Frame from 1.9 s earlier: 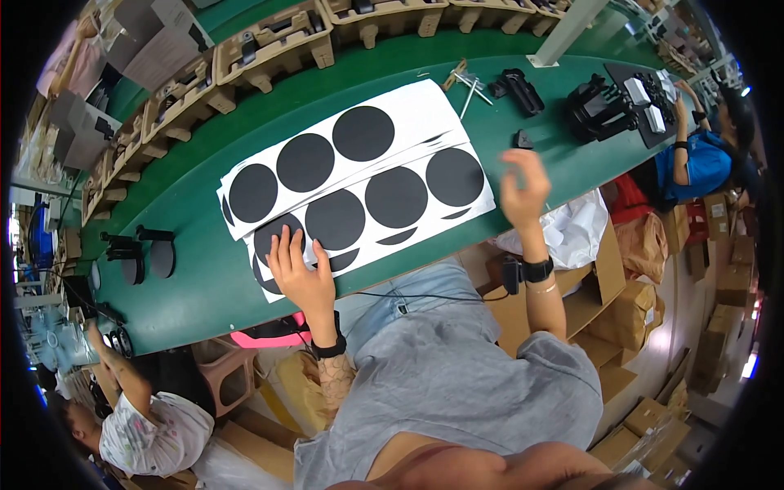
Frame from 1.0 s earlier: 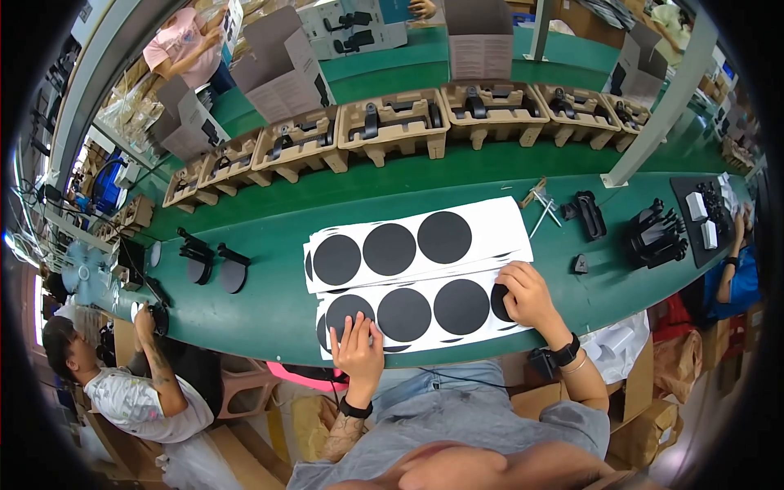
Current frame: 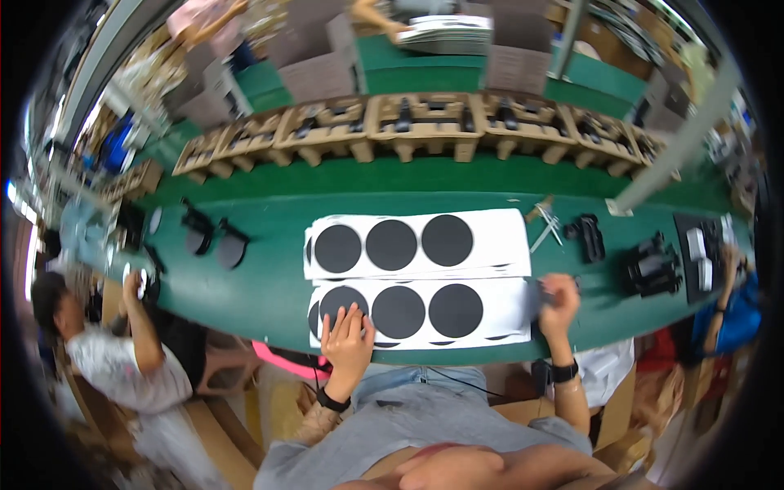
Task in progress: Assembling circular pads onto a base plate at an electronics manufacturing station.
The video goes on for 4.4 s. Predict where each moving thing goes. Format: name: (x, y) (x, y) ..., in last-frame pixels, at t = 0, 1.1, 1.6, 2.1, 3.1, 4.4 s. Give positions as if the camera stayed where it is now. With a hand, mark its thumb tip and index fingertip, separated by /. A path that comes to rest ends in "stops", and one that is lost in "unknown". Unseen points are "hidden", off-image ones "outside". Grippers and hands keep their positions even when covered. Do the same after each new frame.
black round adhesive pad: (534, 300) (404, 302) (382, 298) (380, 304) (344, 92) hidden
black stand with round base: (232, 250) (312, 281) (331, 295) (345, 302) (328, 95) hidden
left hand: (360, 320)/(356, 313) (278, 269)/(320, 234) (304, 287)/(361, 243) (350, 326)/(360, 251) (377, 264)/(418, 255) (344, 278)/(331, 248)
right hand: (546, 296)/(550, 291) (437, 302)/(446, 297) (412, 300)/(420, 296) (407, 300)/(418, 299) (341, 80)/(347, 67) (433, 232)/(414, 217)

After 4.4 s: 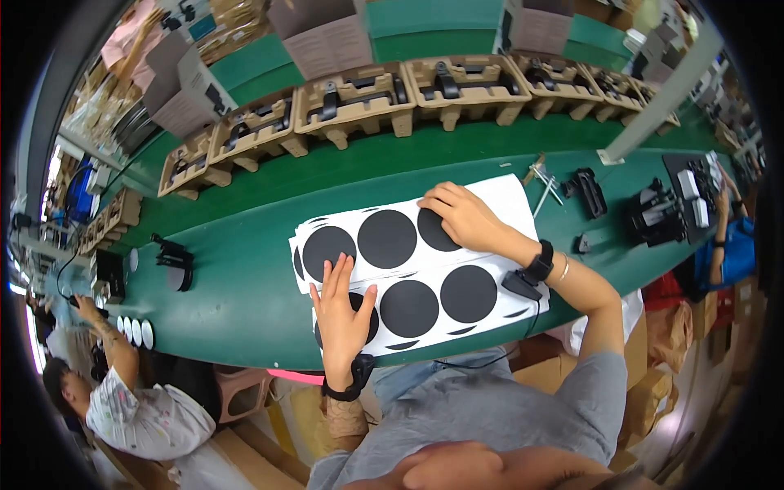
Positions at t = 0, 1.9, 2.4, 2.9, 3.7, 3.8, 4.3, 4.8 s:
black round adhesive pad: (439, 228) (392, 312) (399, 316) (398, 319) (381, 282) (376, 256) hidden hidden
black stand with round base: (179, 273) (335, 351) (359, 345) (365, 347) (343, 310) (336, 283) (304, 99) hidden
left hand: (369, 289)/(347, 261) (310, 331)/(352, 257) (321, 347)/(359, 261) (388, 358)/(362, 265) (359, 321)/(375, 261) (377, 311)/(393, 253) (388, 284)/(425, 264) (376, 291)/(411, 277)
right hand: (447, 220)/(425, 209) (432, 311)/(441, 303) (438, 310)/(447, 304) (433, 318)/(444, 312) (417, 292)/(403, 283) (405, 269)/(394, 244) (307, 89)/(311, 82) (291, 126)/(320, 114)

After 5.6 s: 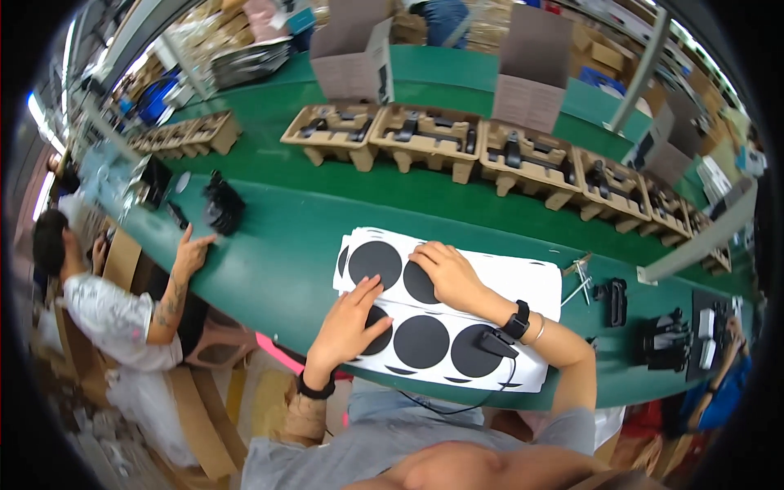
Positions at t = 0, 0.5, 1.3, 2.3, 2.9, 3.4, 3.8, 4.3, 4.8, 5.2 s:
black round adhesive pad: (424, 281) (448, 302) (481, 252) (506, 259) (389, 326) (315, 354) (315, 340) (322, 335) (341, 293) (429, 259)
black stand with round base: (219, 212) (219, 212) (219, 212) (247, 202) (309, 275) (385, 326) (384, 323) (378, 326) (349, 292) (416, 254)
left hand: (388, 321)/(380, 289) (431, 297)/(418, 271) (447, 332)/(445, 311) (252, 212)/(243, 180) (291, 276)/(282, 243) (322, 336)/(357, 271) (324, 336)/(359, 268) (371, 355)/(355, 281) (317, 299)/(328, 250) (402, 274)/(410, 256)
right hand: (431, 275)/(414, 259) (474, 250)/(461, 241) (530, 218)/(539, 220) (555, 235)/(556, 239) (495, 271)/(507, 260) (433, 321)/(444, 315) (430, 321)/(440, 315) (412, 313)/(429, 310) (380, 322)/(373, 288) (436, 277)/(444, 252)

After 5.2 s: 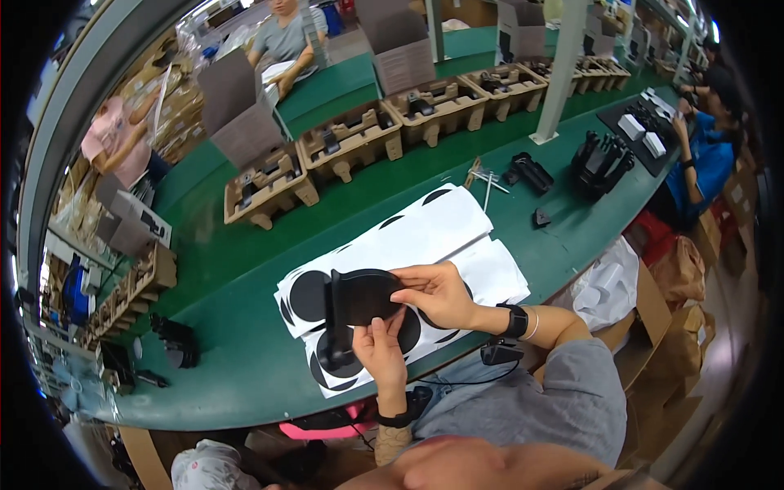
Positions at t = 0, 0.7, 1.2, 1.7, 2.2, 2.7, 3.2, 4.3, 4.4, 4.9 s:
black round adhesive pad: (369, 296) (497, 185) hidden hidden hidden hidden hidden hidden hidden hidden
black stand with round base: (366, 296) (553, 141) (585, 123) (566, 142) (567, 150) (567, 150) (567, 150) (567, 150) (567, 150) hidden
left hand: (371, 320)/(364, 301) (393, 289)/(394, 279) (397, 295)/(398, 285) (410, 301)/(411, 290) (420, 302)/(421, 290) (420, 301)/(420, 289) (430, 302)/(425, 292) (461, 302)/(453, 291) (459, 305)/(453, 294) (419, 345)/(403, 334)
right hand: (398, 299)/(385, 276) (539, 157)/(541, 114) (587, 81)/(603, 74) (563, 114)/(573, 101) (543, 148)/(542, 129) (560, 175)/(540, 153) (560, 169)/(544, 147) (566, 174)/(560, 161) (549, 183)/(542, 171) (466, 301)/(441, 298)

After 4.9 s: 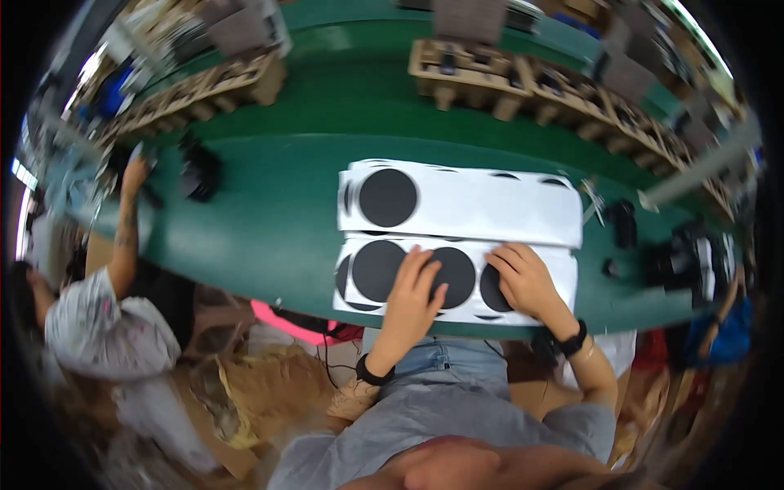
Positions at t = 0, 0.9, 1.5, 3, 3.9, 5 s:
black round adhesive pad: (500, 285) (592, 282) (587, 285) (418, 305) (417, 309) (369, 95)
black stand with round base: (197, 179) (197, 179) (235, 188) (413, 338) (419, 320) (355, 98)
black stand with round base: hidden (208, 187) (245, 194) (256, 190) stops
black stand with round base: (200, 186) (200, 186) (243, 197) (260, 197) stops
left hand: (443, 283)/(438, 262) (175, 181)/(175, 183) (237, 164)/(235, 161) (341, 298)/(403, 240) (384, 340)/(413, 245) (379, 259)/(412, 244)
right hand: (507, 277)/(492, 257) (610, 276)/(615, 268) (604, 282)/(614, 278) (461, 304)/(467, 300) (454, 311)/(467, 309) (396, 84)/(402, 64)

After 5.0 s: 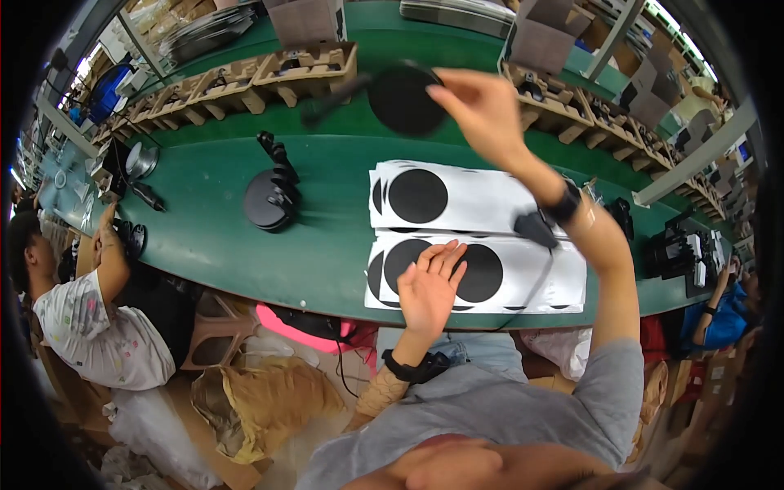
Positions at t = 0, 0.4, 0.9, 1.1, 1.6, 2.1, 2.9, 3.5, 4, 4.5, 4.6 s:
black round adhesive pad: (418, 196) (418, 196) (418, 196) (418, 196) (418, 196) (418, 196) (418, 196) (462, 172) (446, 172) (441, 247) (405, 264)
black stand with round base: (407, 99) (348, 47) (351, 44) (350, 44) (351, 42) (369, 47) (396, 52) hidden hidden hidden hidden
black stand with round base: (268, 201) (268, 201) (268, 201) (268, 201) (268, 201) (268, 201) (268, 201) (268, 201) (279, 200) (219, 239) (248, 264)
left hand: (409, 262)/(440, 246) (409, 265)/(446, 241) (409, 263)/(445, 241) (406, 263)/(442, 240) (403, 262)/(437, 236) (400, 266)/(434, 241) (406, 216)/(393, 152) (407, 203)/(407, 181) (297, 223)/(264, 182) (266, 232)/(223, 206) (239, 266)/(215, 236)
right hand: (432, 90)/(434, 72) (355, 38)/(358, 35) (355, 43)/(355, 40) (359, 43)/(359, 41) (359, 45)/(358, 42) (367, 73)/(367, 66) (408, 197)/(396, 173) (460, 153)/(468, 144) (455, 159)/(463, 151) (461, 229)/(466, 220) (439, 253)/(445, 243)

